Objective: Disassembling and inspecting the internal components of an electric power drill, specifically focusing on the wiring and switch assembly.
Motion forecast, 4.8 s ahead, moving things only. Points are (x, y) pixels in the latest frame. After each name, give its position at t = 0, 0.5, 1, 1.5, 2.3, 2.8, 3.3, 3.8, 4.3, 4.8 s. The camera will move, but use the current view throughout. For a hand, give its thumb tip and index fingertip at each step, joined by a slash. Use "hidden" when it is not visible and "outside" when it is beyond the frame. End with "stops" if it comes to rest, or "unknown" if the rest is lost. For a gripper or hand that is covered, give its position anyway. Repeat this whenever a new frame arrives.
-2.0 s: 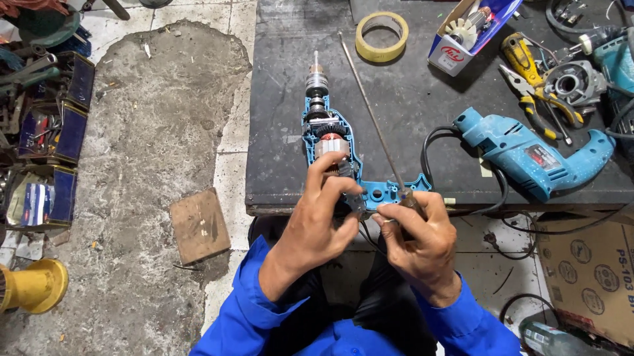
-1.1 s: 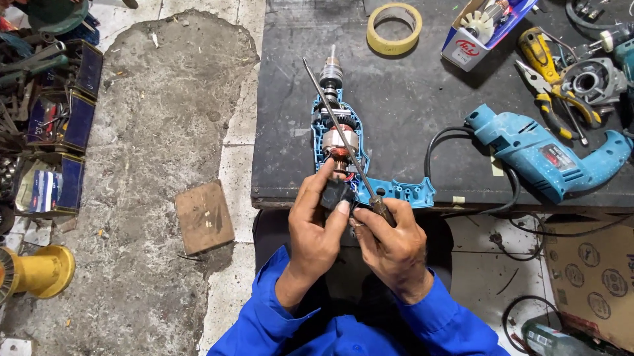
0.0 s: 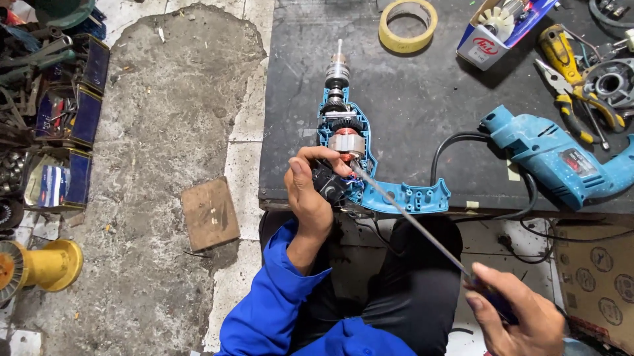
long screwdriver with dark blue handle: (443, 250) (442, 260) (440, 261) (438, 258) (420, 257) (417, 250) (418, 240) (426, 247) (439, 249) (422, 239)
black trigger switch: (329, 184) (329, 184) (333, 187) (333, 184) (319, 181) (316, 178) stops
left hand: (294, 159)/(337, 155) (292, 163)/(336, 160) (306, 166)/(343, 166) (310, 162)/(343, 169) (287, 159)/(322, 163) (282, 157)/(315, 160) (280, 155)/(315, 161) (281, 156)/(316, 161) (283, 156)/(318, 160) (280, 154)/(313, 157)
right hand: (473, 293)/(481, 267) (480, 294)/(484, 277) (478, 292)/(479, 277) (473, 293)/(472, 268) (453, 301)/(434, 258) (450, 294)/(427, 244) (492, 289)/(430, 241) (462, 278)/(450, 244) (479, 272)/(465, 249) (454, 275)/(437, 244)

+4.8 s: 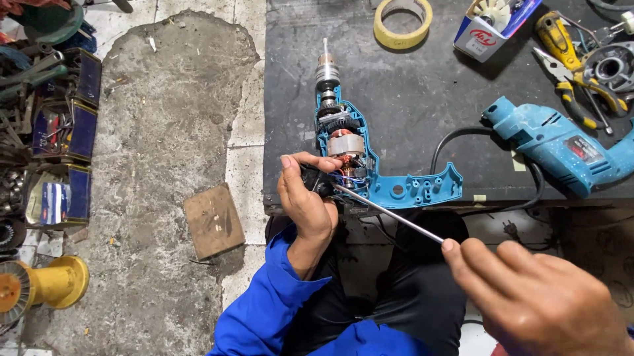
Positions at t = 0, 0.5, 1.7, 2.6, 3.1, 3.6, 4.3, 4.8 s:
long screwdriver with dark blue handle: (434, 237) (447, 242) (446, 230) (449, 232) (451, 233) (463, 234) (459, 238) (460, 232)
right hand: (470, 273)/(450, 242) (468, 262)/(471, 246) (482, 245)/(464, 233) (484, 255)/(466, 236) (470, 254)/(469, 228) (509, 243)/(509, 215) (503, 264)/(499, 235) (484, 258)/(482, 228)

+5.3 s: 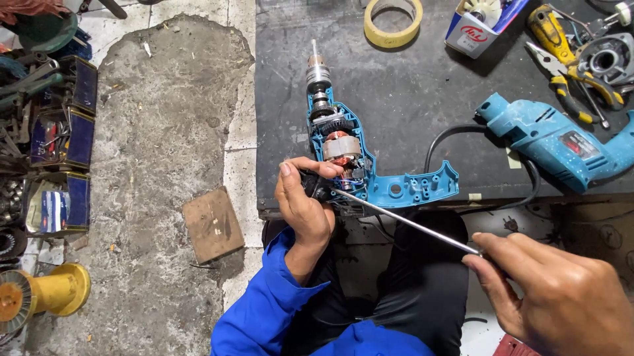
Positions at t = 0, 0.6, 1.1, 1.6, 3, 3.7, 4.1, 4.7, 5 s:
long screwdriver with dark blue handle: (451, 241) (455, 238) (448, 236) (452, 236) (395, 169) (363, 145) (427, 115) (454, 117) (449, 120)
black trigger switch: (317, 187) (318, 187) (316, 187) (317, 187) (340, 177) (373, 173) (387, 164) (400, 154) (401, 156)
left hand: (283, 167)/(315, 166) (285, 168)/(317, 166) (282, 167)/(314, 165) (284, 167)/(315, 166) (318, 152)/(351, 135) (352, 157)/(367, 117) (356, 161)/(367, 118) (364, 184)/(369, 181) (381, 187)/(379, 185)
right hand: (470, 258)/(477, 238) (503, 246)/(506, 231) (487, 256)/(464, 240) (471, 251)/(471, 230) (389, 239)/(398, 207) (359, 205)/(375, 169) (393, 190)/(396, 164) (420, 171)/(415, 153) (420, 171)/(414, 154)

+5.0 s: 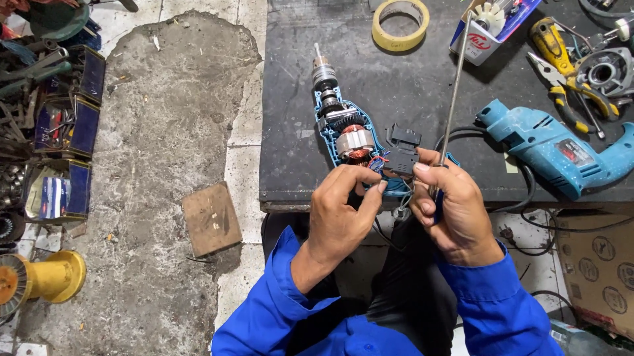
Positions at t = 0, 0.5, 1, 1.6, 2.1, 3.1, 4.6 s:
long screwdriver with dark blue handle: (450, 121) (441, 119) (429, 123) (426, 133) (430, 130) (427, 137) (480, 169)
black trigger switch: (401, 153) (397, 158) (400, 159) (398, 155) (398, 158) (398, 159) (411, 161)
black power cord: (448, 135) (450, 134) (448, 134) (447, 134) (447, 132) (446, 134) (447, 197)
left hand: (381, 181)/(379, 179) (401, 188)/(386, 190) (390, 189)/(390, 190) (383, 185)/(388, 190) (384, 187)/(383, 198) (373, 188)/(382, 186) (418, 178)/(423, 177)
right hand: (419, 168)/(414, 153) (409, 174)/(409, 158) (412, 174)/(409, 157) (409, 167)/(404, 160) (404, 172)/(404, 164) (411, 166)/(406, 165) (433, 230)/(433, 214)

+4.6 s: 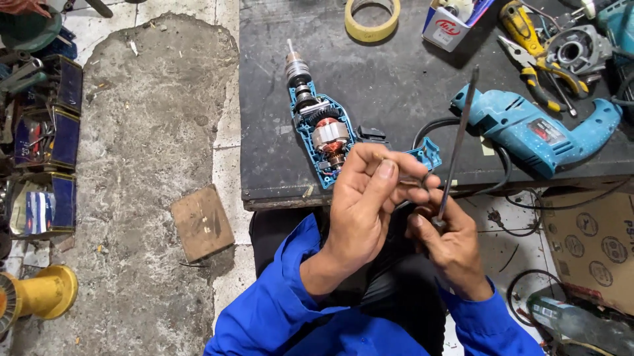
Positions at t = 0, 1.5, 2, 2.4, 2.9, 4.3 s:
long screwdriver with dark blue handle: (456, 153) (535, 123) (512, 112) (509, 104) (447, 118) (448, 135)
black power cord: (420, 182) (418, 181) (417, 181) (395, 193) (392, 167) (368, 184)
blue drill housing half: (530, 132) (523, 130) (524, 118) (526, 115) (529, 125) (529, 125)
left hand: (390, 165)/(395, 164) (373, 182)/(387, 176) (353, 180)/(369, 178) (314, 186)/(334, 182) (327, 183)/(319, 164) (359, 199)/(378, 201)
right hand: (414, 216)/(413, 201) (501, 165)/(546, 132) (517, 140)/(537, 120) (500, 137)/(525, 117) (458, 137)/(459, 128) (387, 249)/(385, 232)

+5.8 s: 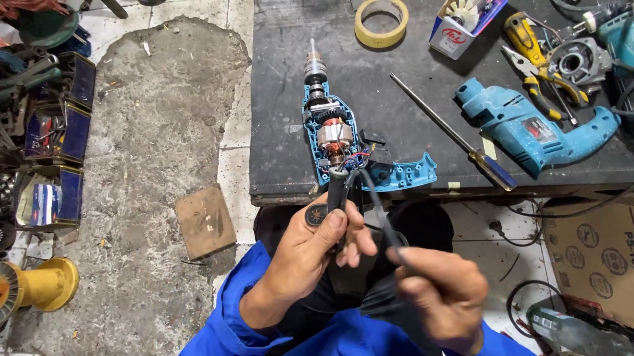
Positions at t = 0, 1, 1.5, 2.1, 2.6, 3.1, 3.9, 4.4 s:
black power cord: (363, 183) (281, 189) (365, 206) (349, 194) (312, 188) (335, 208) (354, 192) (360, 199)
left hand: (341, 216)/(358, 222) (202, 179)/(232, 192) (362, 222)/(379, 227) (338, 201)/(357, 242) (255, 185)/(274, 203) (338, 240)/(335, 243) (346, 204)/(364, 219) (314, 210)/(337, 236)
right hand: (407, 285)/(398, 255) (403, 253)/(400, 260) (405, 244)/(404, 227) (365, 275)/(364, 249) (404, 262)/(395, 264) (447, 234)/(437, 243) (376, 257)/(368, 245) (384, 245)/(396, 221)

